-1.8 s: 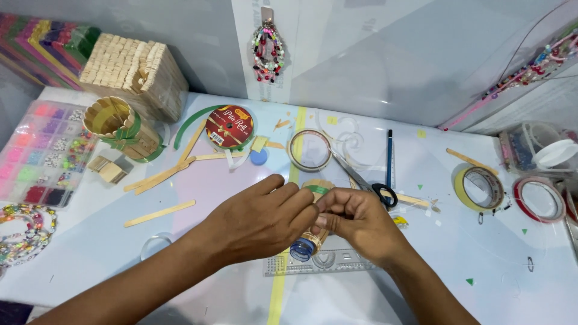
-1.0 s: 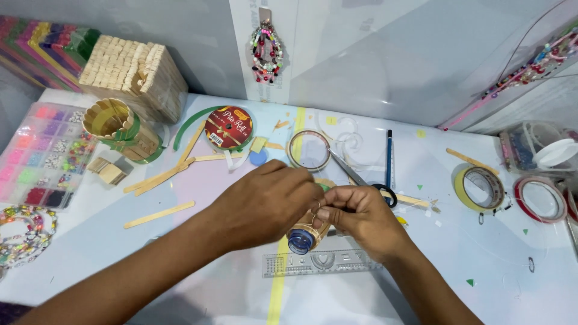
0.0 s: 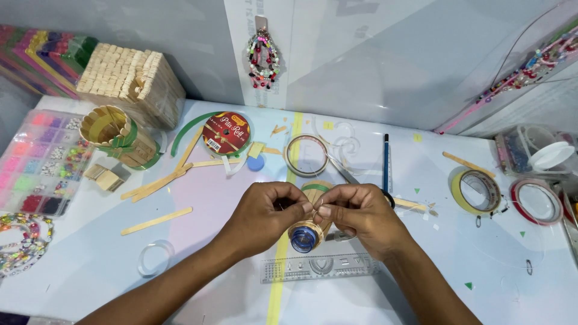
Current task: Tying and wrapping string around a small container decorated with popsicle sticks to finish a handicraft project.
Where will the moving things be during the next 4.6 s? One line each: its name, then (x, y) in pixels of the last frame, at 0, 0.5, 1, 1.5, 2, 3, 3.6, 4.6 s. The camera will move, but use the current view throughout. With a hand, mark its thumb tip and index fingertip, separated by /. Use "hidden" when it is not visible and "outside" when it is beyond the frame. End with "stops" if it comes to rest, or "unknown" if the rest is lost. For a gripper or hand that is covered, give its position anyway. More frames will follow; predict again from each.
bottle covered in popsicle sticks: (310, 219) (314, 215) (317, 204) (318, 198) (325, 188) (323, 187) (320, 192) (316, 201)
thin white string: (313, 215) (317, 205) (318, 185) (318, 178) (329, 167) (327, 166) (324, 171) (318, 179)
left hand: (304, 207)/(309, 210) (307, 202)/(311, 197) (311, 179)/(316, 174) (312, 169)/(314, 167) (318, 166)/(323, 162) (321, 164)/(324, 160) (318, 170)/(316, 171) (313, 174)/(310, 186)
right hand: (318, 210)/(315, 208) (321, 197)/(315, 199) (319, 178)/(314, 181) (318, 172)/(313, 174) (323, 155)/(318, 158) (324, 156)/(318, 160) (321, 158)/(316, 162) (316, 171)/(312, 172)

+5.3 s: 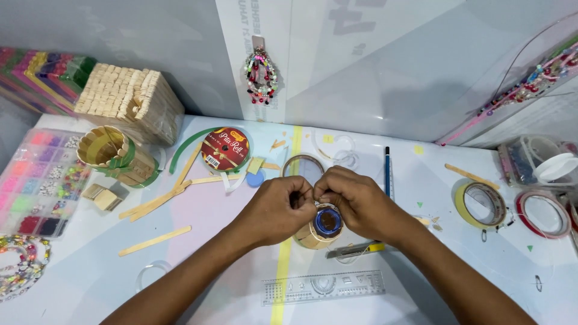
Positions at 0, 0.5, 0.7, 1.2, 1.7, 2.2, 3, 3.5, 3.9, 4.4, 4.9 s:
thin white string: (317, 204) (321, 210) (321, 211) (319, 209) (319, 209) (316, 207) (315, 214) (325, 214) (300, 206) (309, 206) (321, 211)
left hand: (310, 203)/(307, 209) (311, 211)/(310, 215) (311, 212)/(309, 216) (311, 211)/(312, 214) (309, 207)/(319, 206) (307, 205)/(313, 211) (295, 219)/(301, 221) (337, 259)/(326, 208) (301, 210)/(298, 184) (307, 211)/(316, 194) (319, 215)/(328, 200)
right hand: (320, 194)/(320, 201) (326, 205)/(325, 206) (326, 206)/(327, 207) (325, 205)/(328, 207) (324, 204)/(324, 204) (324, 203)/(323, 203) (335, 211)/(331, 213) (332, 211)/(327, 213) (307, 267)/(312, 194) (303, 259)/(325, 200) (307, 266)/(343, 199)

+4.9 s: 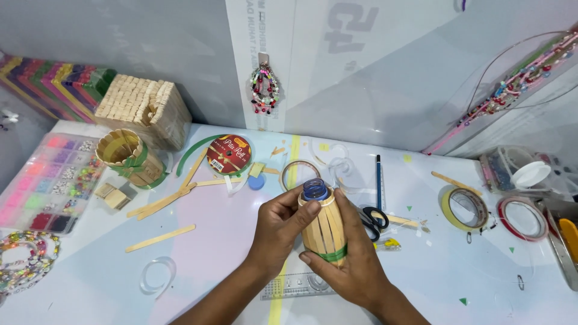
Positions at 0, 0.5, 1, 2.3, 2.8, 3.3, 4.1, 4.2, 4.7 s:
bottle covered in popsicle sticks: (323, 224) (325, 227) (325, 226) (315, 224) (308, 216) (310, 211) (301, 201) (310, 207) (307, 218)
thin white string: (321, 203) (323, 200) (321, 203) (305, 200) (295, 186) (295, 183) (297, 184) (306, 189) (306, 189)
left hand: (319, 204)/(327, 193) (317, 221)/(308, 197) (307, 215)/(298, 187) (300, 209)/(300, 170) (302, 208)/(310, 196) (312, 212)/(318, 205) (321, 214)/(287, 165) (326, 221)/(294, 172) (310, 208)/(287, 166)
right hand: (307, 255)/(339, 193) (313, 254)/(338, 189) (308, 258)/(342, 189) (300, 258)/(315, 211) (338, 230)/(306, 209) (331, 234)/(312, 213) (305, 247)/(327, 189) (304, 245)/(318, 193) (307, 254)/(305, 220)

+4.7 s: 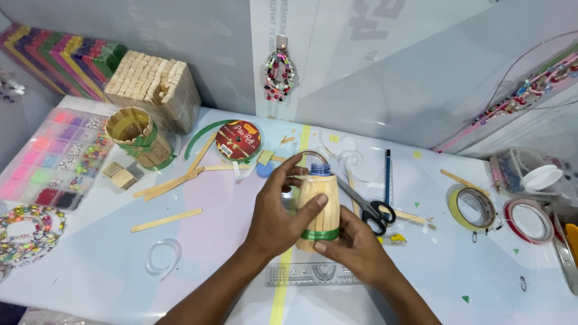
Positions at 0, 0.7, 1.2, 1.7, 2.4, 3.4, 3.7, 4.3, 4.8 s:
bottle covered in popsicle sticks: (318, 209) (313, 223) (308, 229) (310, 231) (318, 217) (248, 170) (277, 205) (280, 219) (280, 219)
white double-sided tape roll: (310, 170) (310, 170) (310, 170) (310, 170) (310, 170) (314, 158) (336, 150) (335, 184) (318, 179)
thin white string: (318, 179) (307, 190) hidden hidden (315, 183) (243, 140) hidden hidden hidden
left hand: (323, 198)/(300, 155) (307, 203)/(317, 187) (305, 187)/(310, 177) (311, 201)/(320, 187) (322, 200)/(329, 195) (268, 149)/(250, 139) (306, 199)/(283, 171) (289, 163)/(296, 161) (330, 189)/(312, 210)
right hand: (316, 244)/(313, 210) (314, 253)/(308, 217) (311, 261)/(301, 226) (312, 261)/(302, 228) (322, 252)/(308, 213) (315, 171)/(313, 168) (360, 155)/(350, 158) (361, 205)/(351, 205) (339, 209)/(331, 200)

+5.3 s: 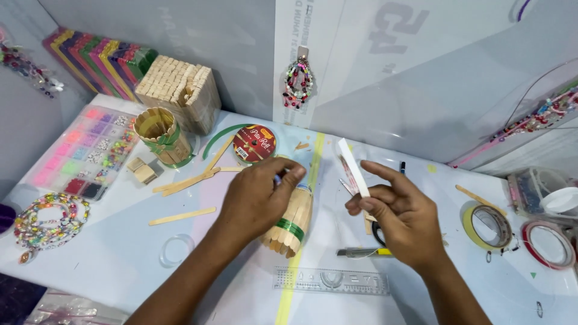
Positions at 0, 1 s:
bottle covered in popsicle sticks: (290, 218) (305, 211)
white double-sided tape roll: (354, 176) (370, 194)
left hand: (300, 169)/(300, 172) (295, 217)/(324, 182)
right hand: (366, 199)/(366, 165) (368, 205)/(360, 183)

